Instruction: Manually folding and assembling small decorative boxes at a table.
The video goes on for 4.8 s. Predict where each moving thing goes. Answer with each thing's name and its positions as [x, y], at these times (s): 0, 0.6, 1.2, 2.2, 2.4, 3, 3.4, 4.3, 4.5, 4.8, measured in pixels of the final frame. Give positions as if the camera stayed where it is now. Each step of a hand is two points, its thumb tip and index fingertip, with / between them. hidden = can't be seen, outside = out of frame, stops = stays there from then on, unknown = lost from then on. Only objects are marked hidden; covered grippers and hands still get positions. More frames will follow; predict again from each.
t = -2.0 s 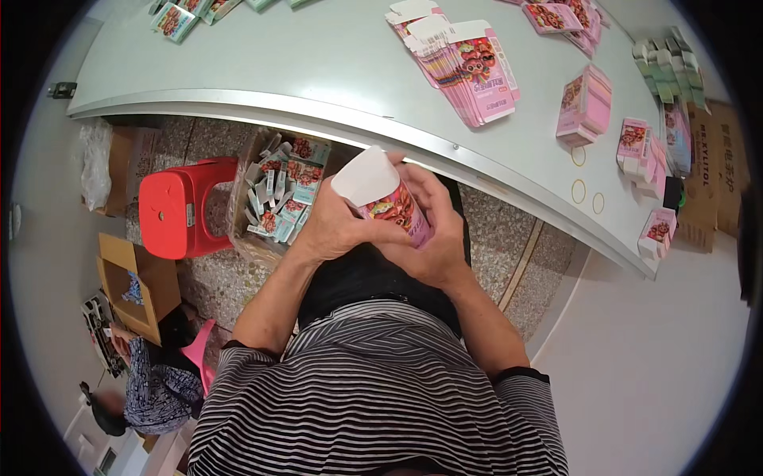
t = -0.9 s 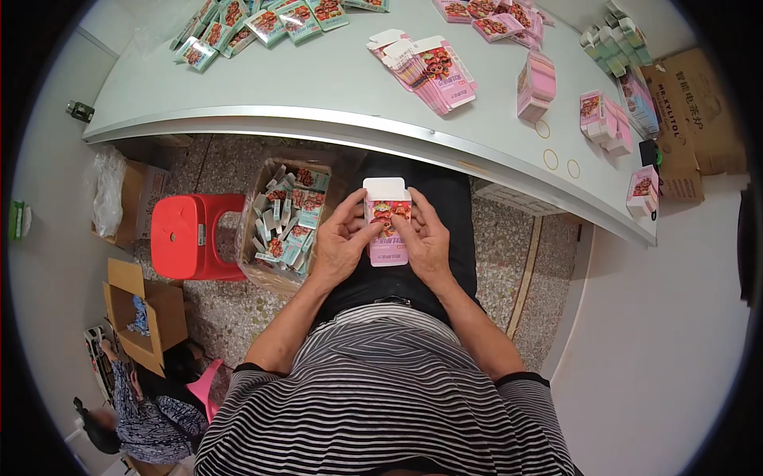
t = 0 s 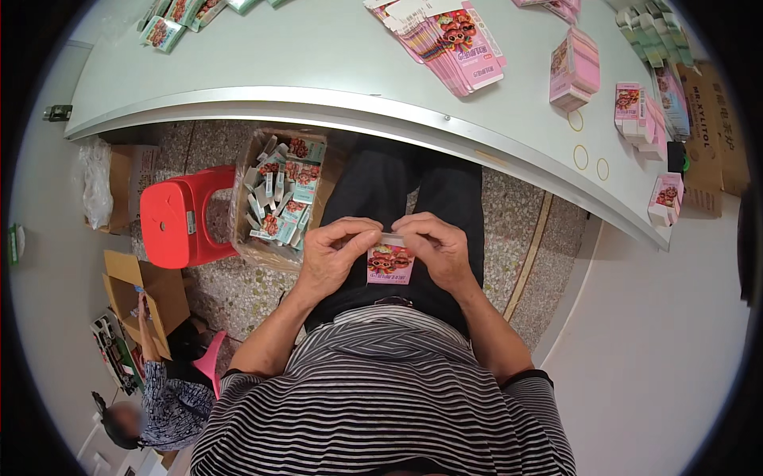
left hand: [371, 236]/[377, 229] [376, 247]/[382, 239] [374, 256]/[382, 245] [384, 262]/[390, 242] [385, 261]/[391, 243] [386, 259]/[391, 240] [386, 260]/[391, 244] [380, 252]/[385, 241] stops
right hand: [405, 241]/[399, 232] [408, 244]/[398, 236] [405, 257]/[395, 246] [400, 248]/[405, 244] [398, 248]/[405, 245] [398, 246]/[402, 242] [402, 249]/[401, 246] [419, 243]/[410, 236] [419, 244]/[413, 238] [416, 254]/[410, 238]

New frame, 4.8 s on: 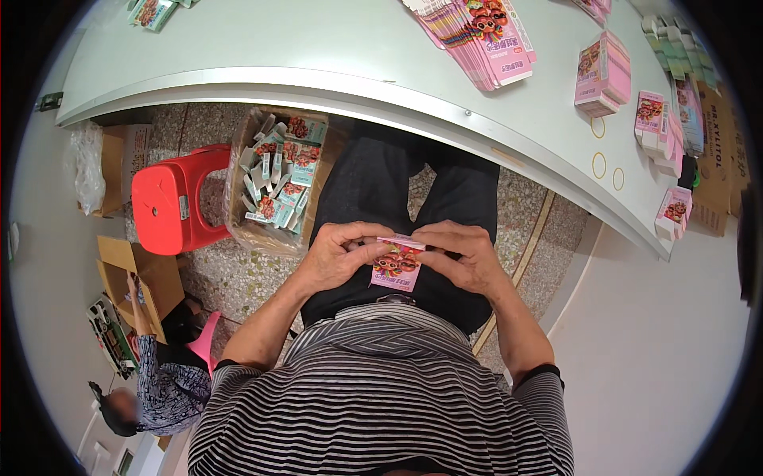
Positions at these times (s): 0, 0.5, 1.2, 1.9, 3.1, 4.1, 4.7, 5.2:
pink printed carton: [397, 263] [398, 265] [396, 264] [487, 63] hidden hidden hidden hidden
pink printed carton: [498, 35] [498, 35] [498, 35] [498, 35] [412, 173] [394, 233] [402, 265] [405, 269]
left hand: [384, 248]/[389, 236] [385, 252]/[391, 237] [385, 251]/[389, 235] [367, 182]/[358, 143] [417, 172]/[411, 147] [376, 225]/[375, 191] [380, 254]/[384, 242] [385, 253]/[392, 244]
right hand: [422, 255]/[417, 239] [427, 252]/[418, 244] [418, 258]/[417, 244] [559, 79]/[546, 53] [420, 179]/[428, 155] [408, 220]/[406, 204] [415, 249]/[409, 240] [417, 250]/[406, 243]

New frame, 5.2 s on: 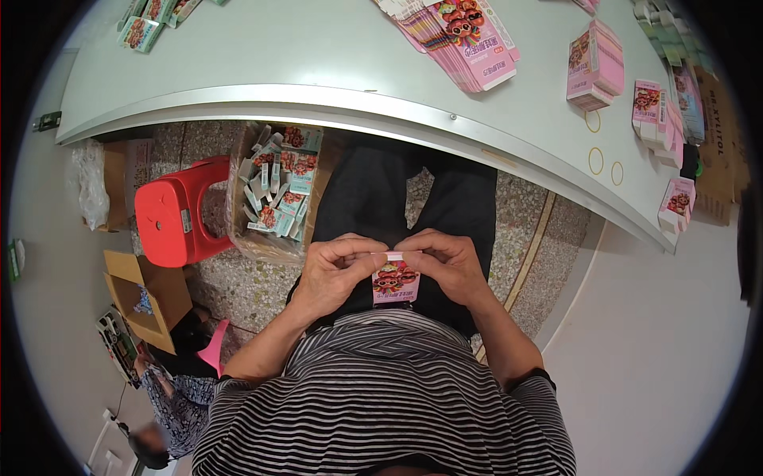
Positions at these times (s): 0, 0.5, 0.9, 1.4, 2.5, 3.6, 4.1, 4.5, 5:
pink printed carton: [396, 277] [399, 280] [399, 282] [394, 263] [628, 18] stops
pink printed carton: [479, 39] [479, 39] [479, 39] [479, 39] [397, 157] [378, 208] [378, 248] [381, 258] [384, 271]
left hand: [379, 261]/[385, 252] [382, 263]/[389, 257] [384, 270]/[390, 259] [376, 256]/[380, 246] [393, 254]/[367, 104] [363, 213]/[338, 165] [361, 237]/[358, 218] [366, 242]/[370, 232] [368, 249]/[372, 239]
right hand: [410, 257]/[400, 250] [414, 258]/[404, 253] [415, 267]/[407, 257] [412, 266]/[403, 229] [382, 215]/[435, 115] [392, 207]/[399, 163] [389, 234]/[386, 221] [398, 233]/[393, 226] [396, 241]/[388, 239]

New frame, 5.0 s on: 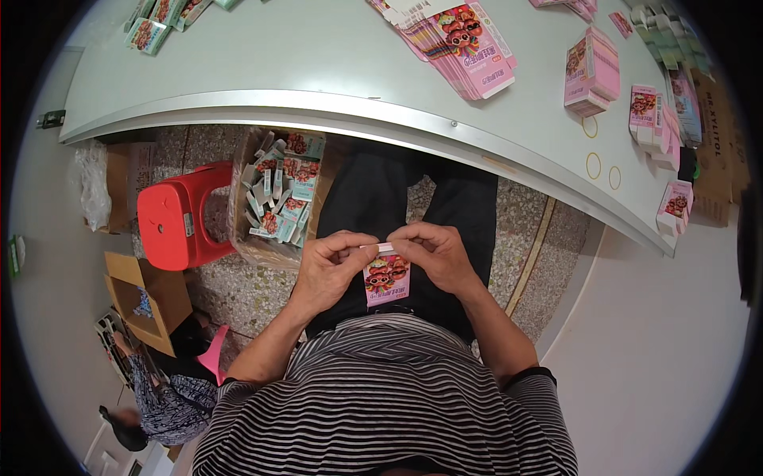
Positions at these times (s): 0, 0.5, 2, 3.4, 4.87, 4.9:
pink printed carton: [476, 45] [476, 45] [418, 121] [382, 245] [393, 284] [393, 284]
left hand: [370, 253]/[375, 243] [377, 276]/[382, 263] [392, 226]/[340, 106] [366, 251]/[367, 221] [380, 274]/[387, 261] [380, 276]/[386, 262]
right hand: [398, 246]/[390, 243] [405, 270]/[397, 260] [393, 172]/[473, 73] [396, 237]/[395, 223] [410, 259]/[402, 256] [409, 260]/[402, 256]

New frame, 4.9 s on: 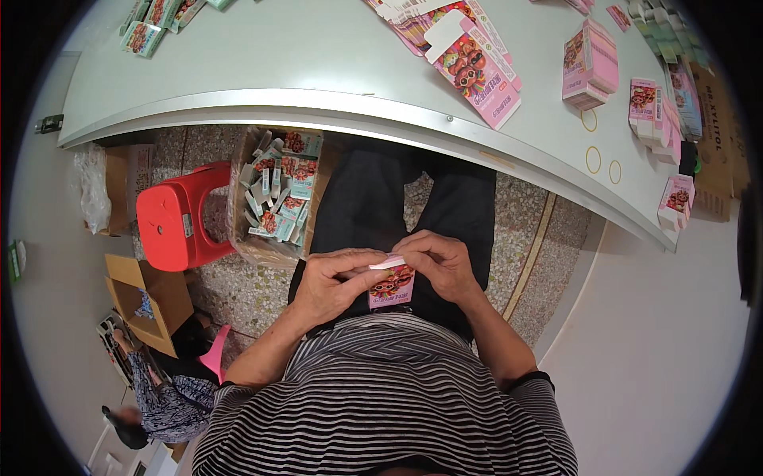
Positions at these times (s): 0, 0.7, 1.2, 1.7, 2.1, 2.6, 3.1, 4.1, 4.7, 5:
pink printed carton: [391, 282] [387, 285] [386, 284] [383, 285] [381, 255] hidden hidden hidden hidden hidden
pink printed carton: [475, 71] [475, 71] [475, 71] [475, 71] [475, 71] [479, 66] [486, 69] [377, 197] [376, 221] [382, 260]
left hand: [378, 274]/[384, 260] [372, 268]/[378, 260] [369, 265]/[378, 258] [369, 277]/[372, 265] [361, 243]/[363, 232] [363, 209]/[358, 180] [373, 205]/[360, 165] [366, 213]/[346, 173] [367, 236]/[355, 187] [365, 246]/[369, 231]
right hand: [407, 258]/[400, 254] [402, 263]/[396, 261] [400, 262]/[395, 260] [395, 276]/[389, 262] [394, 261]/[384, 222] [459, 101]/[515, 33] [459, 109]/[521, 43] [391, 197]/[384, 182] [391, 222]/[391, 184] [394, 236]/[390, 230]

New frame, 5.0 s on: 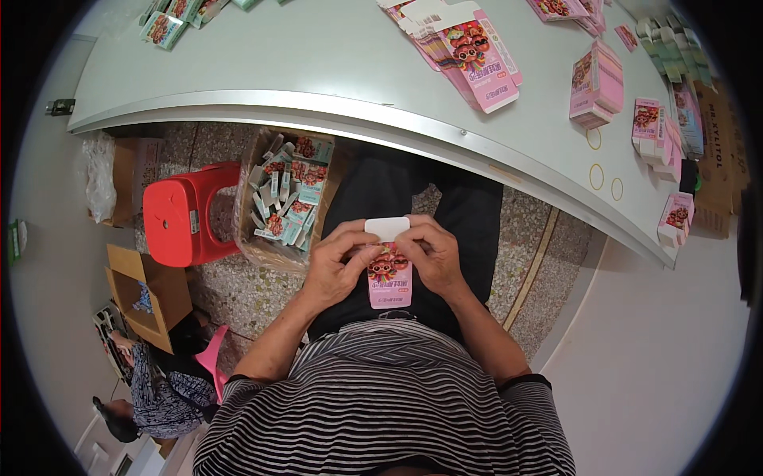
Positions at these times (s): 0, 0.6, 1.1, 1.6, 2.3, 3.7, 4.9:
pink printed carton: [389, 267] [394, 285] [394, 290] [399, 292] hidden hidden hidden
pink printed carton: [482, 58] [482, 58] [482, 58] [482, 58] [482, 58] [390, 215] [391, 232]
left hand: [374, 252]/[377, 237] [380, 265]/[383, 257] [377, 269]/[383, 263] [388, 286]/[391, 268] [359, 227]/[357, 206] [409, 252]/[403, 175] [363, 242]/[354, 195]
right hand: [402, 244]/[398, 237] [411, 263]/[406, 258] [406, 263]/[397, 261] [413, 278]/[406, 267] [462, 60]/[525, 19] [375, 251]/[418, 170] [389, 230]/[401, 192]

